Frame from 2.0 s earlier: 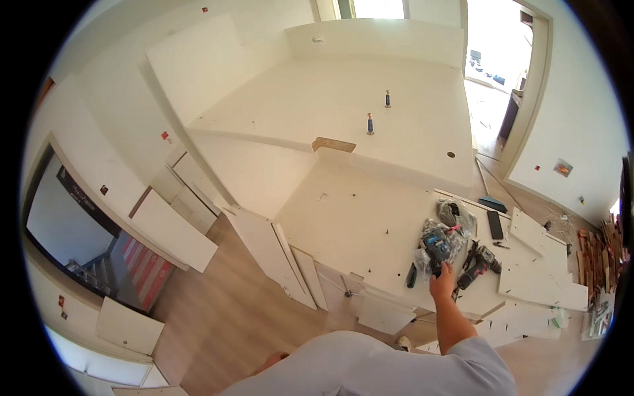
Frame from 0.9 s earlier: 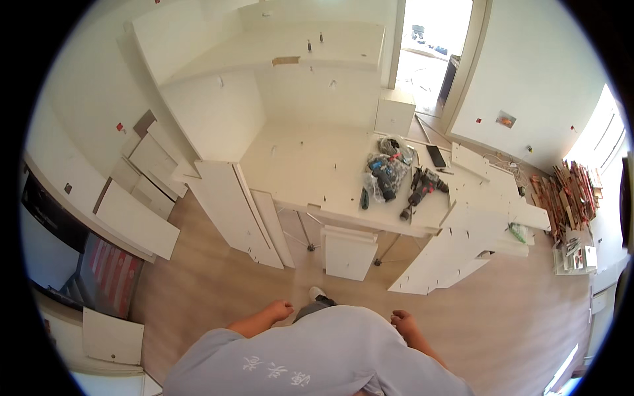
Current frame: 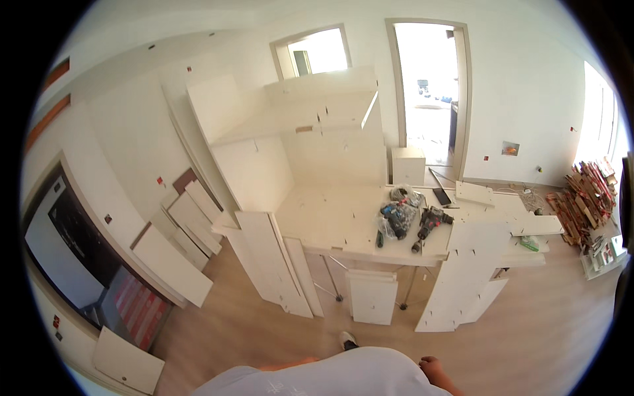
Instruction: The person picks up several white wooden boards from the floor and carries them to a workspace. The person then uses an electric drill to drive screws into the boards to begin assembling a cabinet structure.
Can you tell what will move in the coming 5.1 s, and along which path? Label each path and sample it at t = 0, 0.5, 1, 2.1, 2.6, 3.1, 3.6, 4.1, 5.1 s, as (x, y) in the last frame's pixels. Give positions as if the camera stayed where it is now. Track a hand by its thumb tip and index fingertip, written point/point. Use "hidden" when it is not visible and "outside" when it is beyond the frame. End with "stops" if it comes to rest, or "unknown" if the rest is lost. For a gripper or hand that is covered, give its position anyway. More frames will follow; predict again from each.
right hand: (420, 363)/(421, 360) (429, 389)/(430, 390) (429, 374)/(430, 373) (429, 392)/(430, 392) (428, 395)/(428, 395) (397, 379)/(398, 378) (330, 359)/(333, 356) (327, 347)/(330, 347) (243, 285)/(245, 285)

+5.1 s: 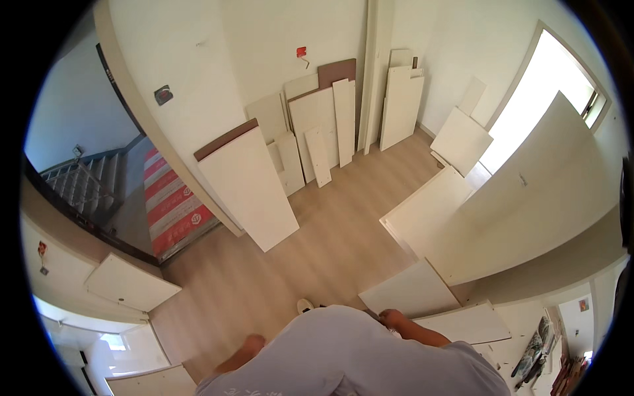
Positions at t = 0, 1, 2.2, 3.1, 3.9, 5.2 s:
left hand: (265, 344)/(262, 342) (276, 222)/(274, 226) (319, 155)/(317, 159) (381, 122)/(380, 124) (414, 117)/(413, 119) (499, 183)/(496, 184)
right hand: (379, 321)/(379, 317) (358, 219)/(357, 218) (389, 203)/(390, 207) (421, 190)/(419, 191) (432, 172)/(431, 176) (473, 204)/(471, 210)

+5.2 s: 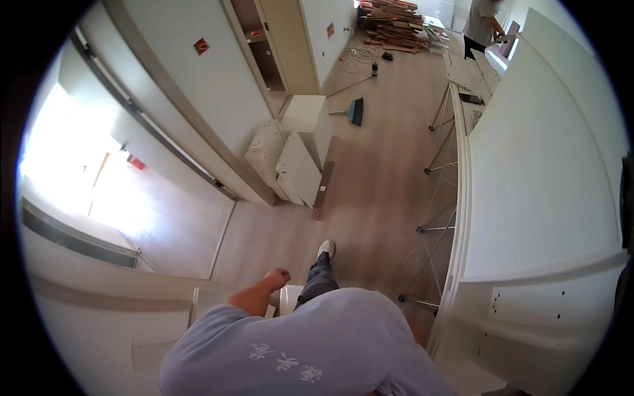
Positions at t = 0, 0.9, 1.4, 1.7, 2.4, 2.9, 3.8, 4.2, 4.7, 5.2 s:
white divider board with connector pins: (299, 169) (299, 171) (301, 177) (310, 206) (326, 330) (311, 357) (339, 391) outside outside (546, 395)
left hand: (291, 277)/(288, 276) (288, 181)/(283, 181) (290, 187)/(284, 188) (290, 221)/(285, 219) (313, 342)/(314, 339) (265, 382)/(258, 375) outside/(308, 392) outside outside unknown
right hand: (396, 326)/(398, 321) (378, 314)/(382, 314) (385, 326)/(388, 325) (397, 311)/(398, 308) (360, 328)/(350, 315) (322, 367)/(320, 359) outside unknown

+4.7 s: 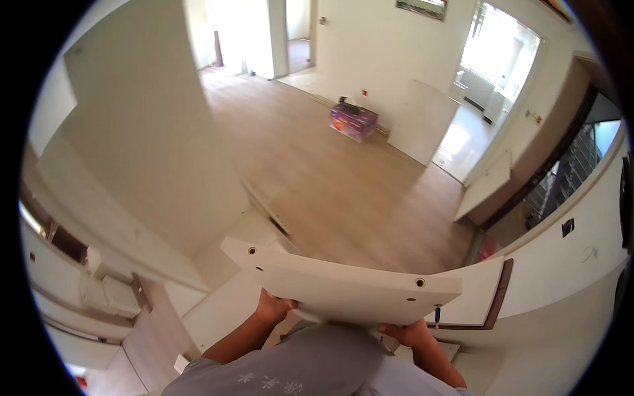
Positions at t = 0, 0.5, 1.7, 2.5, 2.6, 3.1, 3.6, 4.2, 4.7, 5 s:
white divider board with connector pins: (342, 289) (374, 208) (311, 81) (227, 77) (216, 80) (176, 102) (163, 115) stops
left hand: (295, 300)/(297, 275) (347, 181)/(346, 183) (293, 78)/(287, 83) (249, 136)/(252, 142) (239, 133)/(243, 138) (204, 138)/(207, 135) (195, 142)/(195, 142) stops
right hand: (379, 326)/(383, 312) (417, 220)/(413, 209) (336, 97)/(334, 94) (244, 66)/(241, 67) (231, 67)/(228, 69) (187, 83)/(185, 86) (170, 97)/(168, 99) stops

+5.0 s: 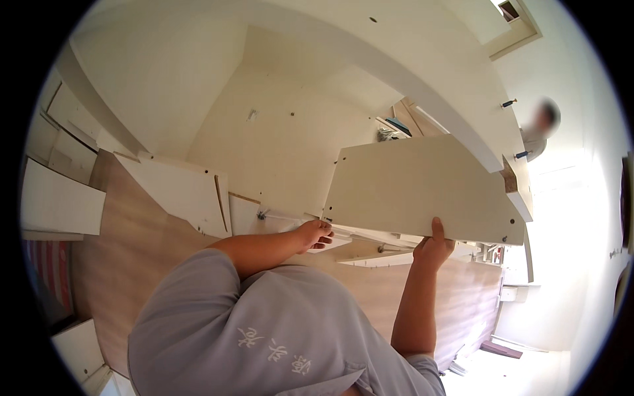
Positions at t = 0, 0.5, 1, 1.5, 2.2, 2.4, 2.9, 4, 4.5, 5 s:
white divider board with connector pins: (421, 190) (414, 187) (435, 197) (480, 223) (483, 228) (487, 227) (494, 235) (516, 235) (520, 233) (523, 240)
large white notched shelf panel: (421, 54) (421, 54) (421, 54) (429, 44) (442, 46) (441, 47) (464, 37) (477, 28) (475, 30) (480, 22)
left hand: (330, 229)/(331, 230) (289, 234)/(291, 235) (433, 178)/(443, 140) (476, 96)/(462, 68) (468, 100)/(455, 71) (473, 99)/(452, 66) (485, 89)/(463, 48) (507, 98)/(485, 42) (508, 111)/(486, 46) (515, 109)/(480, 51)
right hand: (437, 218)/(445, 214) (431, 208)/(435, 202) (467, 196)/(470, 188) (460, 192)/(466, 182) (458, 196)/(467, 181) (453, 192)/(468, 175) (434, 184)/(468, 159) (413, 179)/(453, 149) stops

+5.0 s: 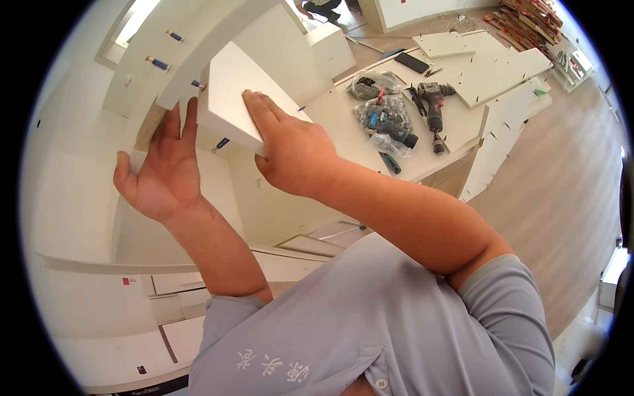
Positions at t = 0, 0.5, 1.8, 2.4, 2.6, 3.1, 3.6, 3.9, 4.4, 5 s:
white divider board with connector pins: (243, 99) (329, 87) (283, 113) (290, 140) stops
large white notched shelf panel: (144, 69) (147, 70) (160, 75) (186, 102) (189, 96) (193, 103) (177, 115) (174, 124) (194, 101) (179, 103)
left hand: (120, 150)/(141, 102) (115, 167)/(129, 123) (238, 155)/(241, 146) (154, 191)/(130, 179) (155, 189)/(134, 177) (143, 194)/(130, 184) (143, 190)/(134, 184) (141, 195)/(132, 190) (143, 197)/(132, 186) (141, 198)/(126, 191)
right hand: (266, 154)/(257, 94) (264, 154)/(249, 105) (308, 188)/(304, 148) (449, 243)/(449, 236) (435, 196)/(433, 190) outside outside (285, 4)/(283, 8) (376, 80)/(366, 85) (488, 242)/(486, 242)

